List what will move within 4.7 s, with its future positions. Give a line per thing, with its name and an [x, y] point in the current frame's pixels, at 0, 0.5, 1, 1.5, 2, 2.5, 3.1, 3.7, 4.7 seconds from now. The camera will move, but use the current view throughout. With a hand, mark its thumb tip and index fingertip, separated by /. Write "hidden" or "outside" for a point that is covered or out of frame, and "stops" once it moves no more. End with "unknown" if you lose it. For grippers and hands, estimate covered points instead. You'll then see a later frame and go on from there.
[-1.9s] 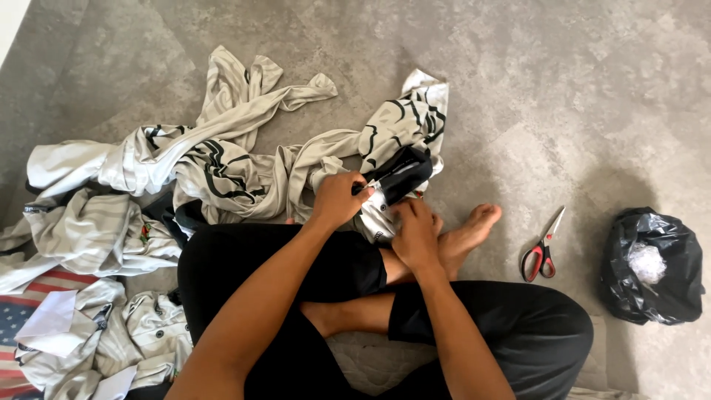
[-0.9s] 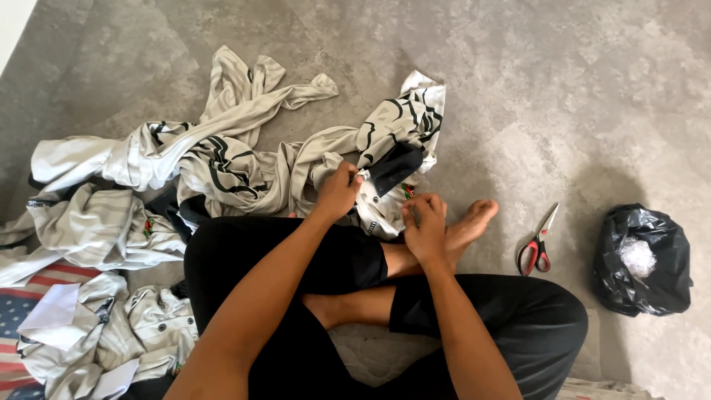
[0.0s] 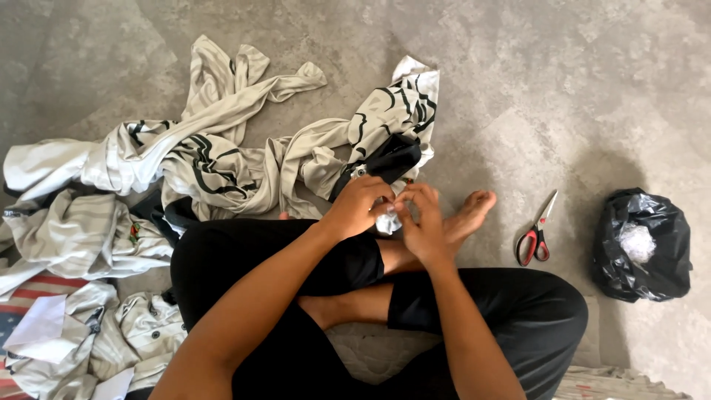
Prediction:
red and black scissors: [537, 230] [537, 230] [537, 229] [556, 207] [453, 217] [429, 229] [425, 233] [440, 216] [519, 205]
left hand: [395, 208]/[391, 202] [393, 209]/[392, 205] [391, 204]/[390, 201] [388, 200]/[387, 197] [378, 190]/[377, 186] [382, 194]/[380, 189] [386, 199]/[383, 196] [382, 187]/[379, 188] [664, 238]/[666, 241]
right hand: [395, 203]/[396, 206] [551, 233]/[545, 232] [523, 246]/[554, 232] [551, 214]/[565, 199] [460, 240]/[462, 205] [448, 251]/[444, 225] [442, 250]/[440, 228] [451, 237]/[453, 211] [553, 225]/[553, 223]

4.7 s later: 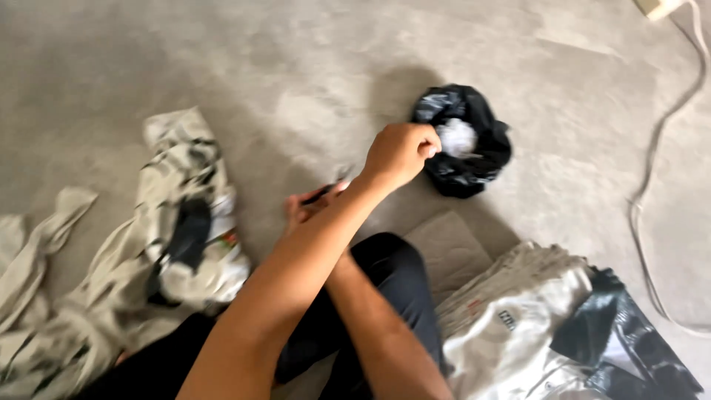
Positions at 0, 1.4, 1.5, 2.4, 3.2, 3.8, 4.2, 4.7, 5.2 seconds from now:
red and black scissors: [329, 189] [336, 175] [345, 176] [304, 208] stops
beige patterned shirt with black collar: [184, 209] [190, 211] [193, 209] [198, 207] [186, 212] [188, 211] [186, 213] [190, 215] [201, 211]
left hand: [432, 148]/[435, 150] [158, 294]/[144, 267] [156, 303]/[136, 278] [177, 294]/[174, 278] [189, 307]/[191, 295] [172, 290]/[165, 277] [164, 293]/[157, 265] [156, 305]/[146, 270] [204, 310]/[202, 290]
right hand: [371, 184]/[369, 182] [338, 194]/[348, 182] [339, 204]/[345, 183] [241, 250]/[238, 229] [203, 300]/[199, 279] [225, 258]/[220, 258] [198, 286]/[191, 267] [215, 275]/[211, 273] [244, 256]/[236, 256]

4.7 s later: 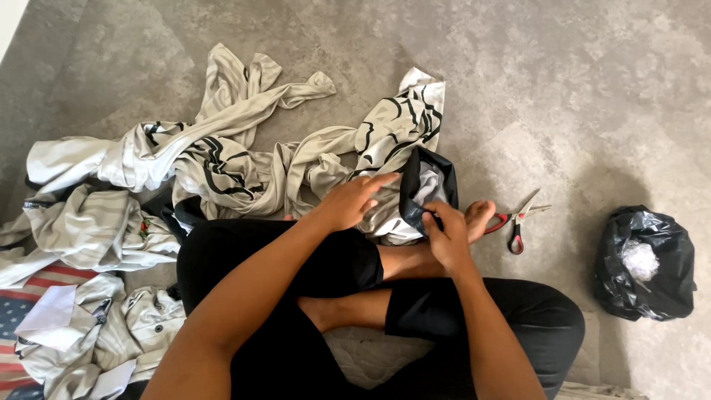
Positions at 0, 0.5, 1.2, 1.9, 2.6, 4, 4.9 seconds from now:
left hand: [375, 202]/[397, 174] [377, 229]/[379, 213] [387, 223]/[390, 196] [375, 207]/[369, 195] [360, 171]/[361, 167] [389, 199]/[377, 187] [389, 198]/[380, 185]
right hand: [423, 213]/[420, 210] [439, 215]/[435, 211] [426, 208]/[431, 209] [476, 197]/[479, 187] [464, 201]/[508, 178] [376, 242]/[388, 195] [437, 173]/[438, 163]

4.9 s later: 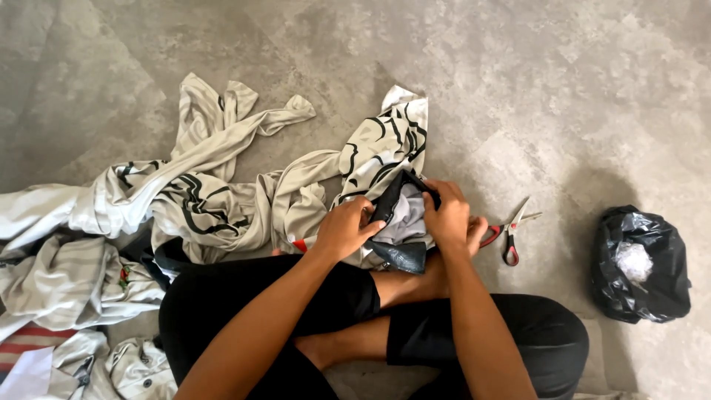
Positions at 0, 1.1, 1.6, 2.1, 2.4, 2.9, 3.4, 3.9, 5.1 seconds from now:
left hand: [379, 224]/[369, 211] [362, 215]/[362, 205] [365, 214]/[362, 209] [365, 215]/[366, 208] [365, 213]/[364, 201] [357, 217]/[355, 206] [356, 217]/[354, 207] [351, 211]/[346, 197] [339, 222]/[344, 219]
right hand: [425, 193]/[426, 183] [422, 195]/[419, 182] [412, 199]/[408, 195] [406, 200]/[400, 196] [405, 196]/[406, 193] [403, 205]/[402, 196] [411, 203]/[405, 195] [408, 200]/[410, 186] [434, 194]/[423, 174]

